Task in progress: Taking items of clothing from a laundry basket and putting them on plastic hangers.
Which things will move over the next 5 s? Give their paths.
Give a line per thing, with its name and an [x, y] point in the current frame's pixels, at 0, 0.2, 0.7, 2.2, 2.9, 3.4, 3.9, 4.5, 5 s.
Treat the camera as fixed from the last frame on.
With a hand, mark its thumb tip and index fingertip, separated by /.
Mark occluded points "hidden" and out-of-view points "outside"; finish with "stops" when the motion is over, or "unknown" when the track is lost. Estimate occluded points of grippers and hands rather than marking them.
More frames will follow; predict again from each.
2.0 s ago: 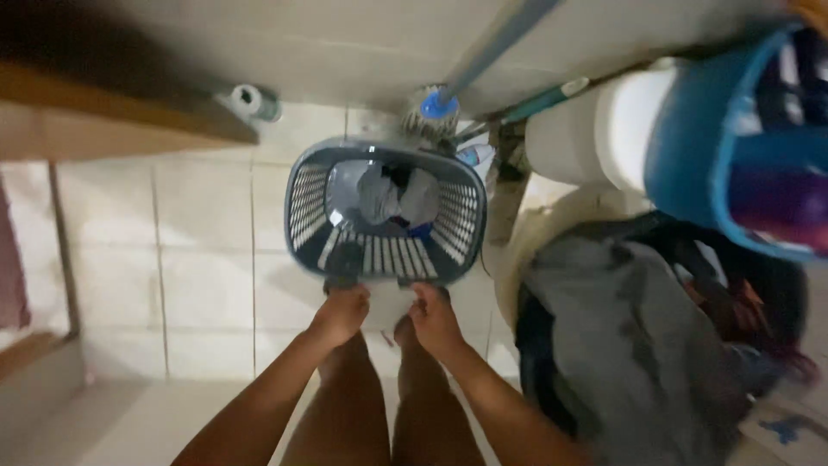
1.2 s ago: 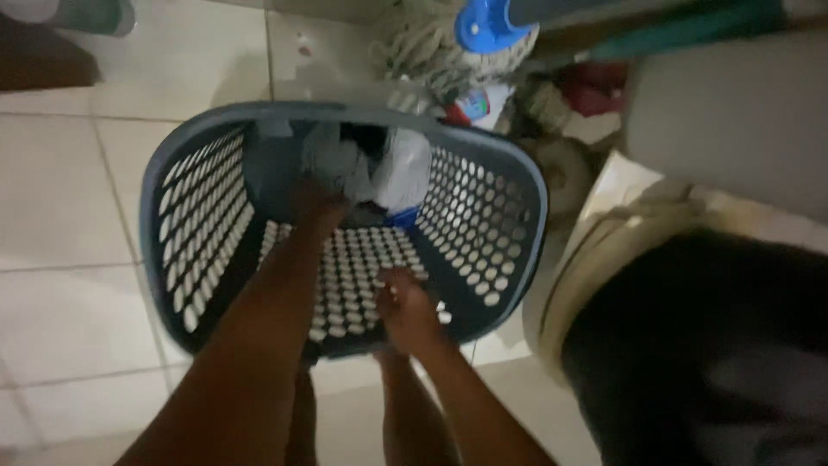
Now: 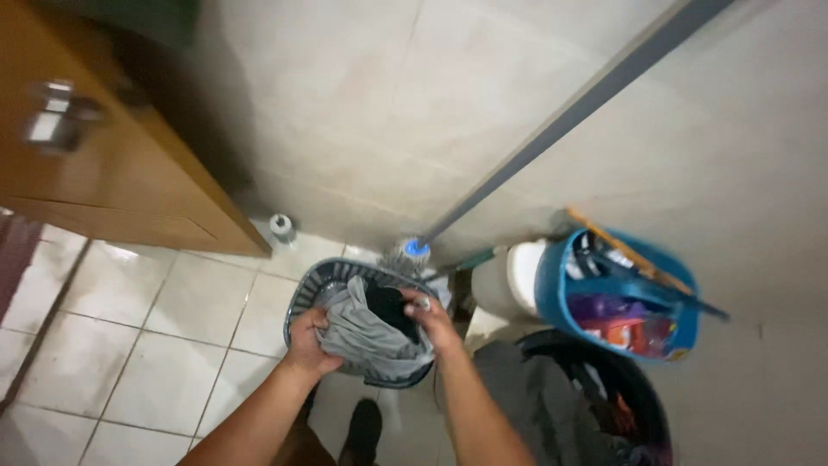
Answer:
gray shorts with black waistband: [371, 330] [375, 321] [381, 297] [407, 329] [391, 317] [424, 301] [417, 272] [383, 267] [400, 276]
left hand: [326, 318]/[363, 300] [332, 315]/[376, 287] [357, 293]/[375, 278] [344, 326]/[320, 306] [328, 308]/[313, 282] [456, 281]/[459, 273] [428, 314]/[411, 280] [381, 252]/[369, 234] [380, 266]/[403, 249]
right hand: [409, 309]/[403, 292] [414, 331]/[405, 291] [452, 282]/[448, 269] [536, 347]/[557, 318] [537, 317]/[547, 292] [457, 283]/[474, 270] [474, 301]/[489, 279] [421, 326]/[450, 278] [409, 322]/[436, 264]

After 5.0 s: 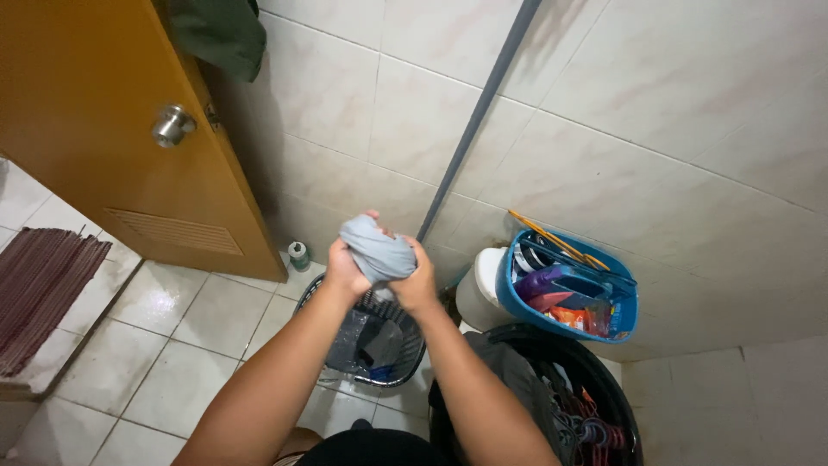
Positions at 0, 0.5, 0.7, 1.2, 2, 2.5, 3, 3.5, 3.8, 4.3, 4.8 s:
gray shorts with black waistband: [378, 251] [397, 248] [395, 250] [350, 264] [191, 238] [176, 223] [149, 218] [145, 200] [144, 193] [142, 198] [131, 225]
left hand: [356, 225]/[373, 215] [371, 236]/[401, 246] [372, 225]/[403, 231] [336, 246]/[353, 243] [182, 215]/[198, 212] [139, 202]/[129, 193] [132, 196]/[123, 191] [125, 183]/[110, 175] [126, 180]/[111, 170] [131, 187]/[120, 173] [89, 215]/[84, 205]
right hand: [379, 275]/[400, 234] [397, 249]/[407, 222] [388, 248]/[404, 224] [332, 295]/[341, 232] [175, 214]/[180, 215] [214, 194]/[204, 205] [153, 197]/[157, 197] [178, 178]/[155, 185] [171, 172]/[144, 174] [162, 175]/[138, 174] [162, 214]/[174, 200]

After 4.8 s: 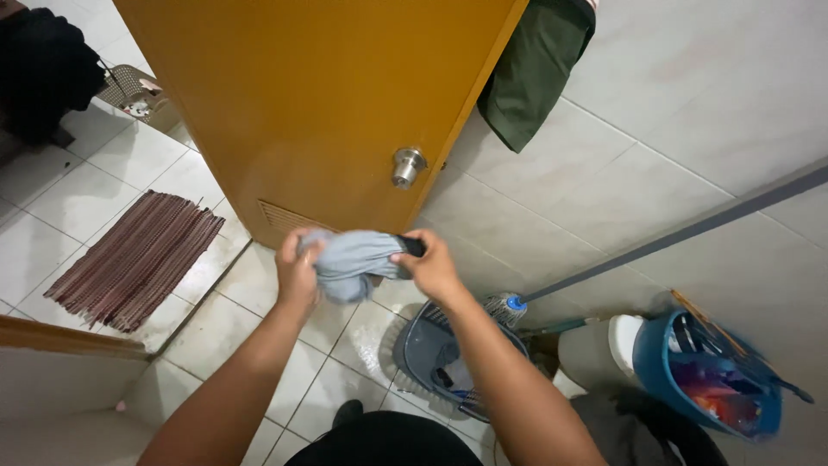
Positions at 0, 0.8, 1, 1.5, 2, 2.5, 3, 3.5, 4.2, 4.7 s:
gray shorts with black waistband: [357, 260] [400, 283] [394, 273] [397, 261] [414, 226] [392, 238] [391, 238] [364, 247] [397, 289] [387, 239]
left hand: [321, 244]/[316, 232] [364, 278]/[366, 272] [346, 250]/[346, 237] [419, 227]/[422, 231] [401, 262]/[398, 250] [368, 201]/[374, 181] [366, 195]/[395, 206] [331, 207]/[362, 214] [361, 311]/[422, 314] [359, 235]/[364, 220]
right hand: [391, 257]/[398, 243] [492, 239]/[472, 226] [480, 259]/[473, 247] [425, 228]/[423, 229] [439, 210]/[443, 199] [445, 259]/[448, 257] [369, 292]/[403, 227] [366, 294]/[377, 257] [407, 244]/[400, 238] [400, 248]/[397, 223]

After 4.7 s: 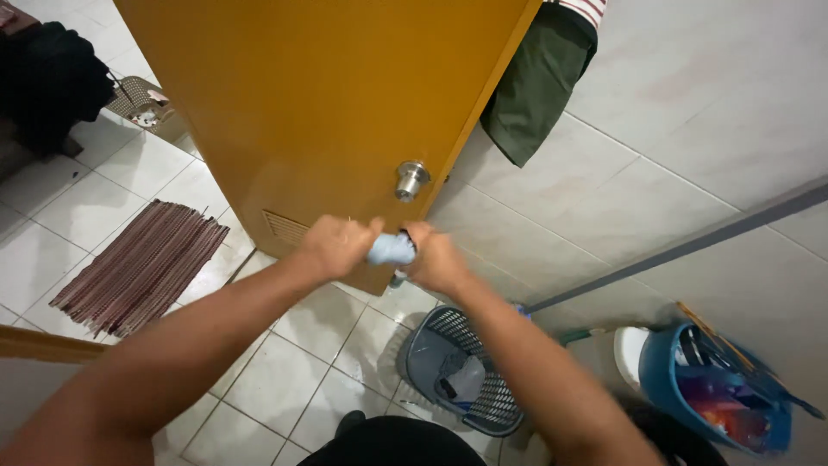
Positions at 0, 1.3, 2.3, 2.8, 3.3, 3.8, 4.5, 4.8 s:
gray shorts with black waistband: [391, 250] [368, 273] [365, 258] [378, 304] [383, 302] [467, 349] [578, 406] [597, 398]
left hand: [362, 245]/[368, 231] [354, 242]/[361, 230] [324, 247]/[321, 212] [363, 304]/[361, 284] [390, 264]/[396, 259] [463, 306]/[477, 292] [611, 381]/[617, 372] [646, 365]/[642, 354]
right hand: [403, 259]/[400, 234] [372, 281]/[347, 253] [373, 262]/[377, 252] [397, 304]/[394, 295] [404, 306]/[402, 274] [526, 354]/[535, 331] [637, 437]/[638, 413] [761, 404]/[758, 395]

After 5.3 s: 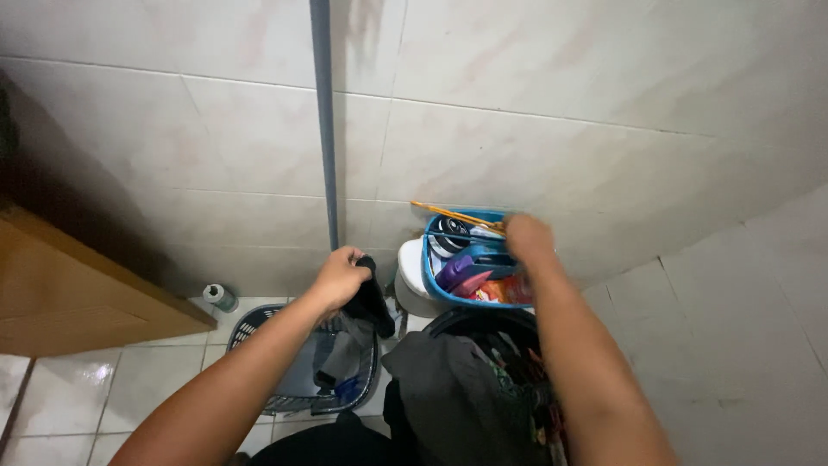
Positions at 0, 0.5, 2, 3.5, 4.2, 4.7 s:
gray shorts with black waistband: [358, 324] [329, 331] outside outside outside outside
orange plastic hanger: [459, 215] [446, 196] [143, 330] [67, 284] [24, 306] [48, 303]
left hand: [367, 271]/[364, 257] [325, 279]/[323, 270] outside outside outside outside
right hand: [511, 233]/[510, 233] [504, 190]/[503, 182] [64, 321]/[63, 322] [149, 327]/[158, 326] outside [4, 328]/[25, 309]

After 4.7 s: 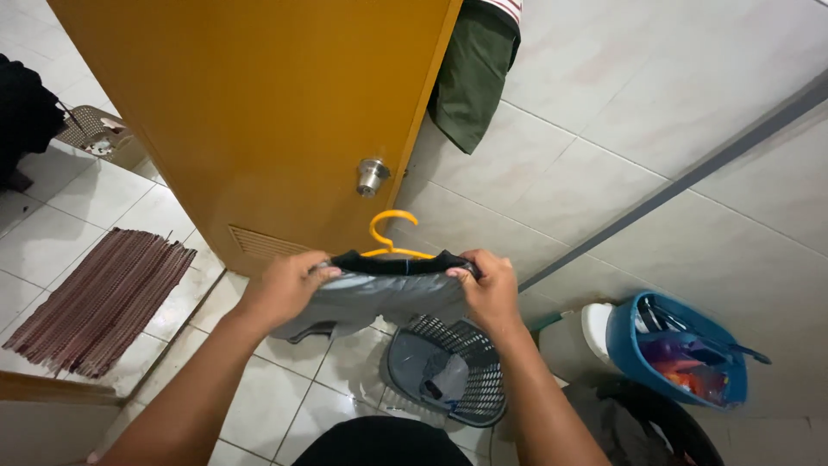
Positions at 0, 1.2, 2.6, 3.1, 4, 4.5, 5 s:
gray shorts with black waistband: [382, 295] [423, 330] [704, 431] [747, 447] [586, 464] outside outside
orange plastic hanger: [392, 250] [456, 290] outside outside outside outside outside
left hand: [336, 271]/[327, 269] [437, 305]/[429, 289] [728, 360]/[736, 324] [653, 356]/[654, 304] [546, 429]/[539, 417] [531, 425]/[525, 418] [488, 411]/[482, 410]
right hand: [448, 269]/[460, 262] [475, 309]/[490, 316] outside outside outside outside [544, 418]/[544, 406]

